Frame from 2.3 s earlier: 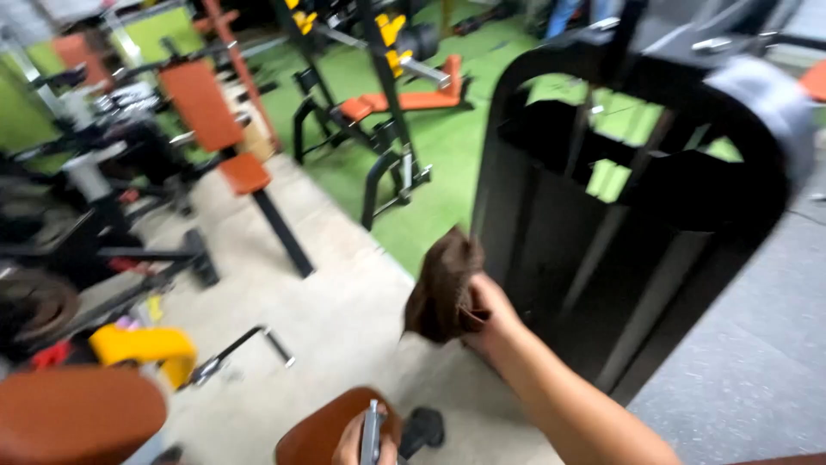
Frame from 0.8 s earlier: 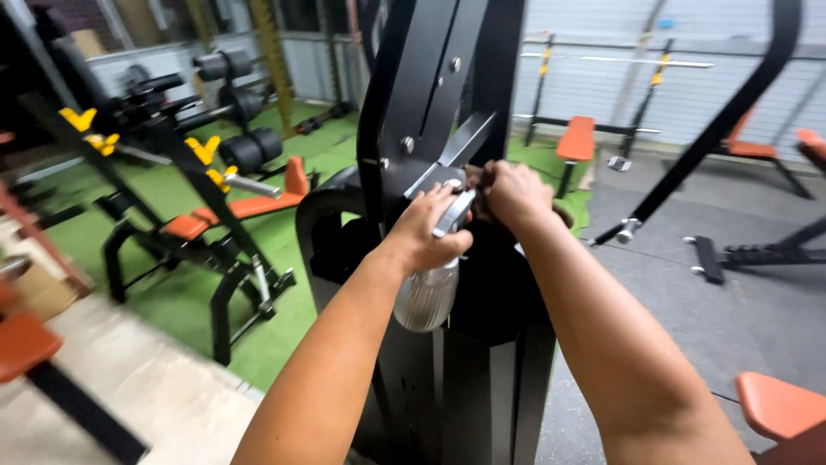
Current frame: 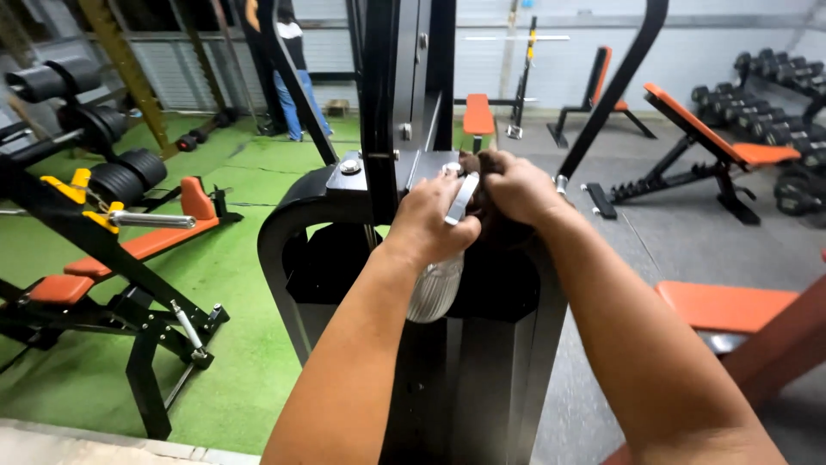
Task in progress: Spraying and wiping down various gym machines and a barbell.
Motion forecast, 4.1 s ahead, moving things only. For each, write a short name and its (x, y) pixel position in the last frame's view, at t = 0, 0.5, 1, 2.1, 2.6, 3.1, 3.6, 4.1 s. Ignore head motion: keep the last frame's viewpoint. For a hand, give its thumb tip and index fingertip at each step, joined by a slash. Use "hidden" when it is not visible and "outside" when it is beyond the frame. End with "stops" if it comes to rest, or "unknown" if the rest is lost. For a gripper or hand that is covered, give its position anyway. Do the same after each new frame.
clear spray bottle with grey trigger: (438, 269) (453, 277) (450, 290) (485, 342) (509, 279) (505, 303) (445, 294) (356, 315)
brown cleaning cloth: (490, 207) (544, 219) (546, 214) (432, 198) (494, 192) (481, 209) (449, 139) (459, 182)
left hand: (468, 217)/(458, 181) (483, 223)/(470, 193) (476, 233)/(472, 208) (486, 290)/(467, 253) (495, 232)/(480, 198) (491, 247)/(473, 222) (437, 234)/(421, 206) (360, 258)/(355, 231)
right hand: (485, 178)/(490, 155) (532, 189)/(545, 178) (556, 212)/(552, 188) (426, 200)/(416, 181) (507, 254)/(488, 231) (456, 219)/(434, 199) (406, 164)/(416, 107) (477, 260)/(458, 230)

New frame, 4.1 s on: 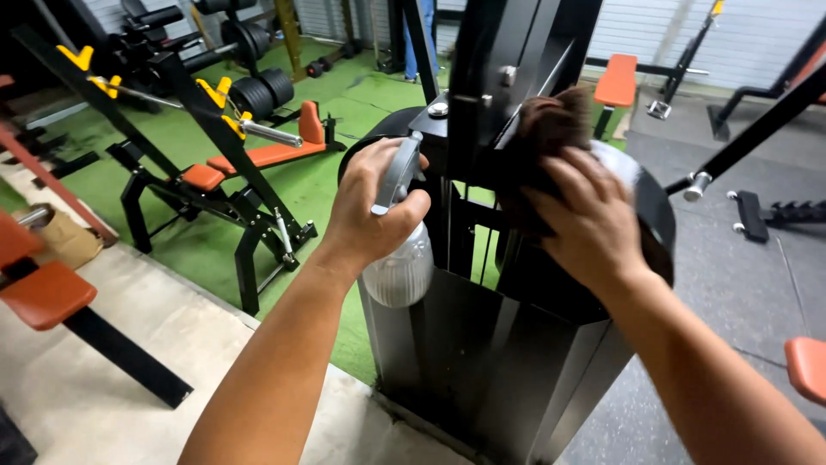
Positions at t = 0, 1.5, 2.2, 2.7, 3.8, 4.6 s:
clear spray bottle with grey trigger: (398, 248) (402, 226) (330, 194) (344, 221) (331, 222) (290, 177)
brown cleaning cloth: (549, 139) (542, 133) (559, 160) (417, 126) (434, 121) (365, 131)
left hand: (415, 194)/(417, 166) (431, 181)/(435, 153) (361, 172)/(376, 148) (375, 198)/(388, 173) (364, 196)/(377, 169) (315, 159)/(331, 149)
right hand: (545, 231)/(531, 192) (540, 168)/(554, 154) (550, 179)/(559, 161) (408, 139)/(421, 115) (419, 125)/(429, 111) (346, 167)/(353, 159)

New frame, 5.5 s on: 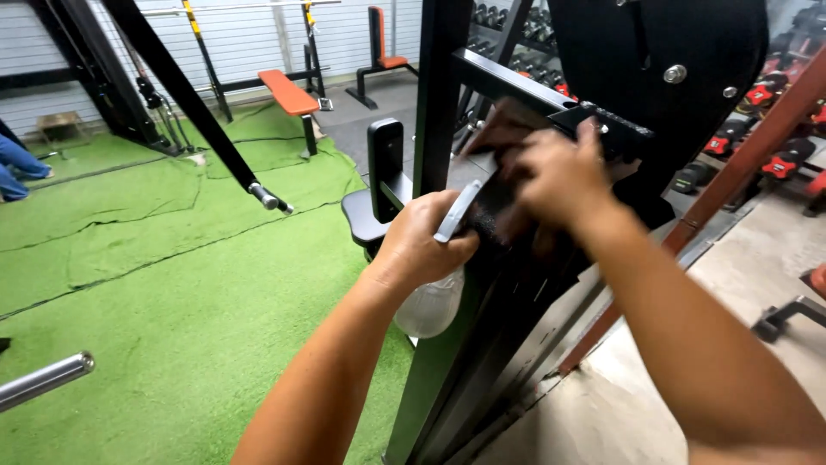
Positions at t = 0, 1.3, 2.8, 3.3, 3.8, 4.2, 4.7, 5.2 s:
clear spray bottle with grey trigger: (431, 294) (494, 285) (436, 364) (427, 344) (432, 329) (436, 275) (462, 194) (477, 208)
brown cleaning cloth: (514, 155) (579, 111) (481, 196) (515, 178) (524, 184) (515, 182) (591, 178) (567, 190)
left hand: (475, 239)/(468, 211) (542, 242)/(538, 215) (459, 317)/(457, 285) (467, 300)/(471, 266) (470, 294)/(478, 261) (455, 270)/(474, 241) (462, 204)/(487, 190) (484, 206)/(513, 201)
right hand: (525, 186)/(516, 166) (585, 122)/(585, 111) (502, 219)/(506, 205) (542, 216)/(545, 205) (530, 217)/(535, 199) (511, 223)/(520, 193) (594, 158)/(600, 131) (573, 205)/(574, 174)

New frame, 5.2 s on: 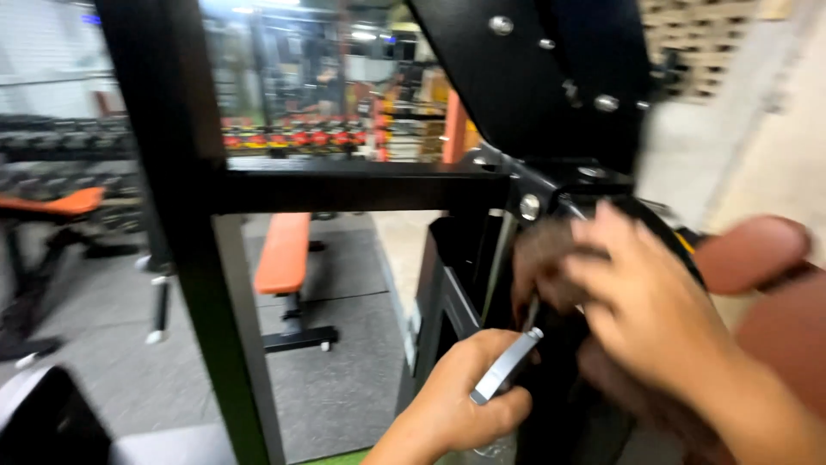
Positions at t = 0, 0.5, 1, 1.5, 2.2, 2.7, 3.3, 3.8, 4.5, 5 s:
clear spray bottle with grey trigger: (497, 407) outside outside outside outside outside outside hidden hidden hidden
brown cleaning cloth: (574, 291) (595, 412) (693, 423) outside outside outside hidden hidden hidden hidden
left hand: (519, 396)/(529, 352) (472, 446)/(493, 410) outside outside outside outside outside unknown
right hand: (602, 301)/(571, 271) outside/(609, 444) (606, 421)/(658, 387) outside outside outside unknown

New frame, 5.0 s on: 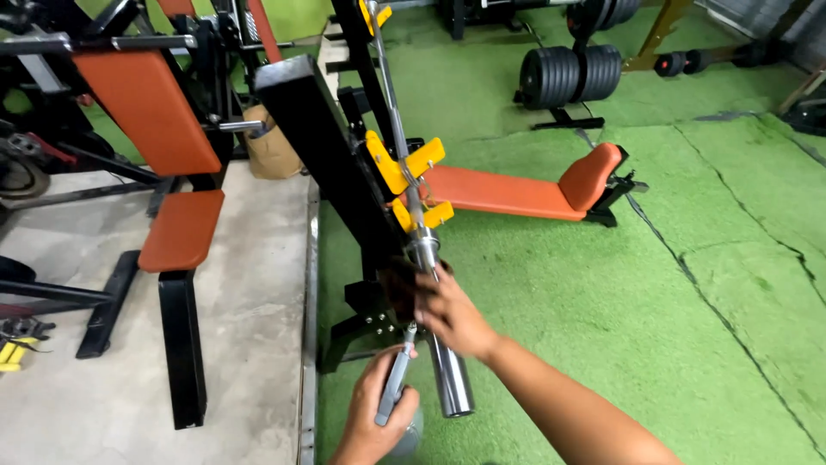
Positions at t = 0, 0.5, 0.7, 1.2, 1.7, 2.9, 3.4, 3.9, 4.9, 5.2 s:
clear spray bottle with grey trigger: (400, 411) (401, 361) (404, 344) (431, 376) (470, 412) (485, 219) (473, 226) (482, 233) (454, 133) (437, 116)
brown cleaning cloth: (407, 287) (435, 292) (445, 265) (419, 257) (473, 366) (457, 154) (397, 186) (413, 197) (397, 99) (392, 78)
left hand: (405, 385)/(406, 348) (404, 340)/(395, 307) (406, 329)/(387, 303) (422, 360)/(393, 349) (445, 384)/(401, 377) (478, 209)/(452, 199) (469, 221)/(444, 212) (474, 222)/(450, 214) (455, 130)/(440, 123) (439, 113)/(421, 105)
right hand: (419, 321)/(415, 311) (421, 317)/(419, 313) (421, 320)/(416, 312) (428, 259)/(419, 252) (460, 400)/(447, 399) (454, 159)/(444, 159) (419, 199)/(398, 195) (428, 207)/(411, 198) (401, 86)/(384, 85) (398, 89)/(385, 88)

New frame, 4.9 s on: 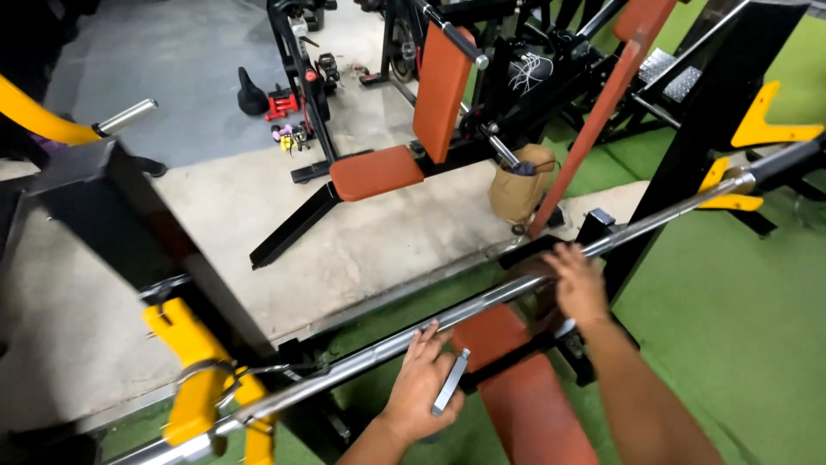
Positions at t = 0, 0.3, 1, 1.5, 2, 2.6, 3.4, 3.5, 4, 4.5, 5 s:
clear spray bottle with grey trigger: (447, 394) (486, 354) (481, 357) (438, 432) outside outside outside outside outside outside outside
brown cleaning cloth: (539, 282) (564, 260) (627, 244) (432, 323) outside outside hidden outside outside outside outside
left hand: (452, 395)/(457, 363) (492, 355)/(495, 321) (494, 341)/(497, 306) (456, 417)/(468, 385) outside outside outside outside outside outside outside
right hand: (564, 278)/(546, 255) (553, 277)/(539, 260) (580, 259)/(568, 241) (474, 380)/(460, 352) outside outside unknown

